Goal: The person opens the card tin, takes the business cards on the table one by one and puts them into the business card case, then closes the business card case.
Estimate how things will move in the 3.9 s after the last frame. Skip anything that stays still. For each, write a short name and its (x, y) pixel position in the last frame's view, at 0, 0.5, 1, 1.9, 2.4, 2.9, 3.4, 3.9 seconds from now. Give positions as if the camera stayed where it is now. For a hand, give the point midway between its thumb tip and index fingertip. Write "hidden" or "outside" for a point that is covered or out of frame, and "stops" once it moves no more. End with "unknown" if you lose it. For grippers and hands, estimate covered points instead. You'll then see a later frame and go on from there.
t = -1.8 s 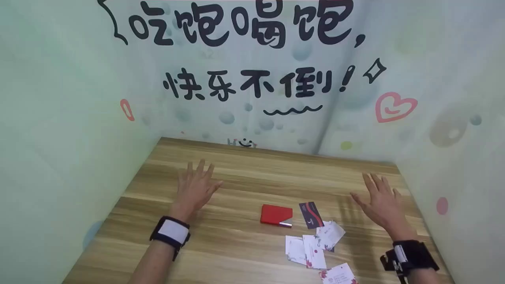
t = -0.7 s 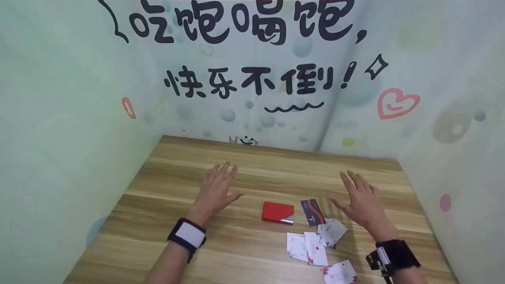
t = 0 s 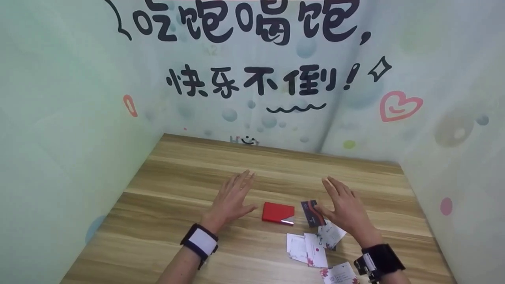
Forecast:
left hand: (255, 184) (266, 192) (271, 202) (279, 211) (279, 211) (278, 211) (277, 208) (278, 202)
right hand: (319, 188) (309, 192) (298, 199) (284, 212) (284, 212) (286, 209) stops

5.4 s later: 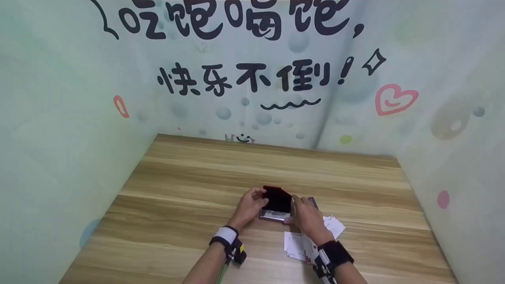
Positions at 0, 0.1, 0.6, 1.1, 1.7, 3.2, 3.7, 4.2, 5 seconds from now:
right hand: (287, 203) (287, 203) (287, 203) (287, 203) (285, 203) (301, 226) (306, 241) (306, 241) (302, 235)

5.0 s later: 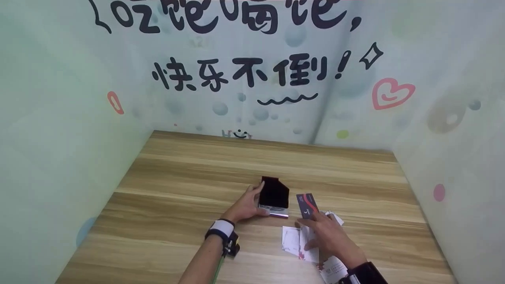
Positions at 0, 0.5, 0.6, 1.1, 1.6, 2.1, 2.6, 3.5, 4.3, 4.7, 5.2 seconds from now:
white business card with red flowers: (309, 245) (307, 252) (307, 253) (303, 251) (294, 236) (287, 214) (284, 202) (278, 195) (274, 196) (274, 199) (273, 201)
right hand: (300, 230) (301, 231) (302, 231) (303, 227) (302, 216) (299, 198) (296, 189) (290, 186) (287, 187) (287, 189) (284, 191)

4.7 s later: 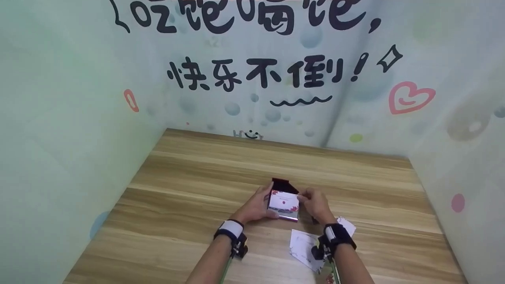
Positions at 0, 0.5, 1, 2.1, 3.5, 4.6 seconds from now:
right hand: (297, 192) (294, 194) (294, 197) (293, 199) (312, 198) (317, 196)

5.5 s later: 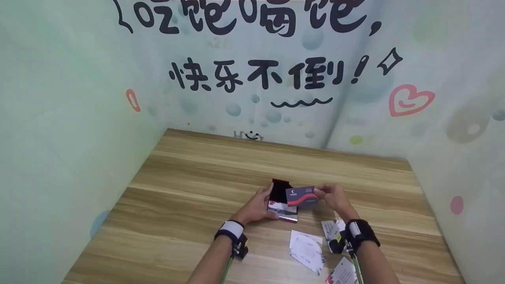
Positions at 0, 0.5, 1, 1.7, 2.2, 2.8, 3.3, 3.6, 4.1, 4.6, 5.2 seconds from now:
dark business card with red stripe: (301, 196) (294, 193) (286, 196) (284, 199) (283, 205) stops
right hand: (313, 186) (307, 184) (299, 188) (297, 189) (295, 195) (294, 199) (295, 202) (294, 202) (292, 199) (294, 203) (304, 233)

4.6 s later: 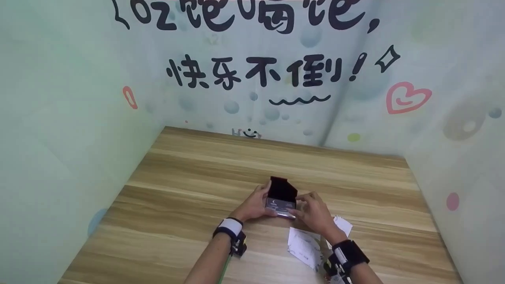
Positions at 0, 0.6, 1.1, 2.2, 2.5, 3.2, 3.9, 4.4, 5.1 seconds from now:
white business card with gray print: (305, 248) (305, 248) (305, 248) (305, 248) (305, 248) (306, 252) (303, 238) (304, 217) (297, 202)
right hand: (292, 200) (303, 230) (312, 254) (313, 257) (313, 257) (313, 255) (312, 238) (316, 214) (309, 196)

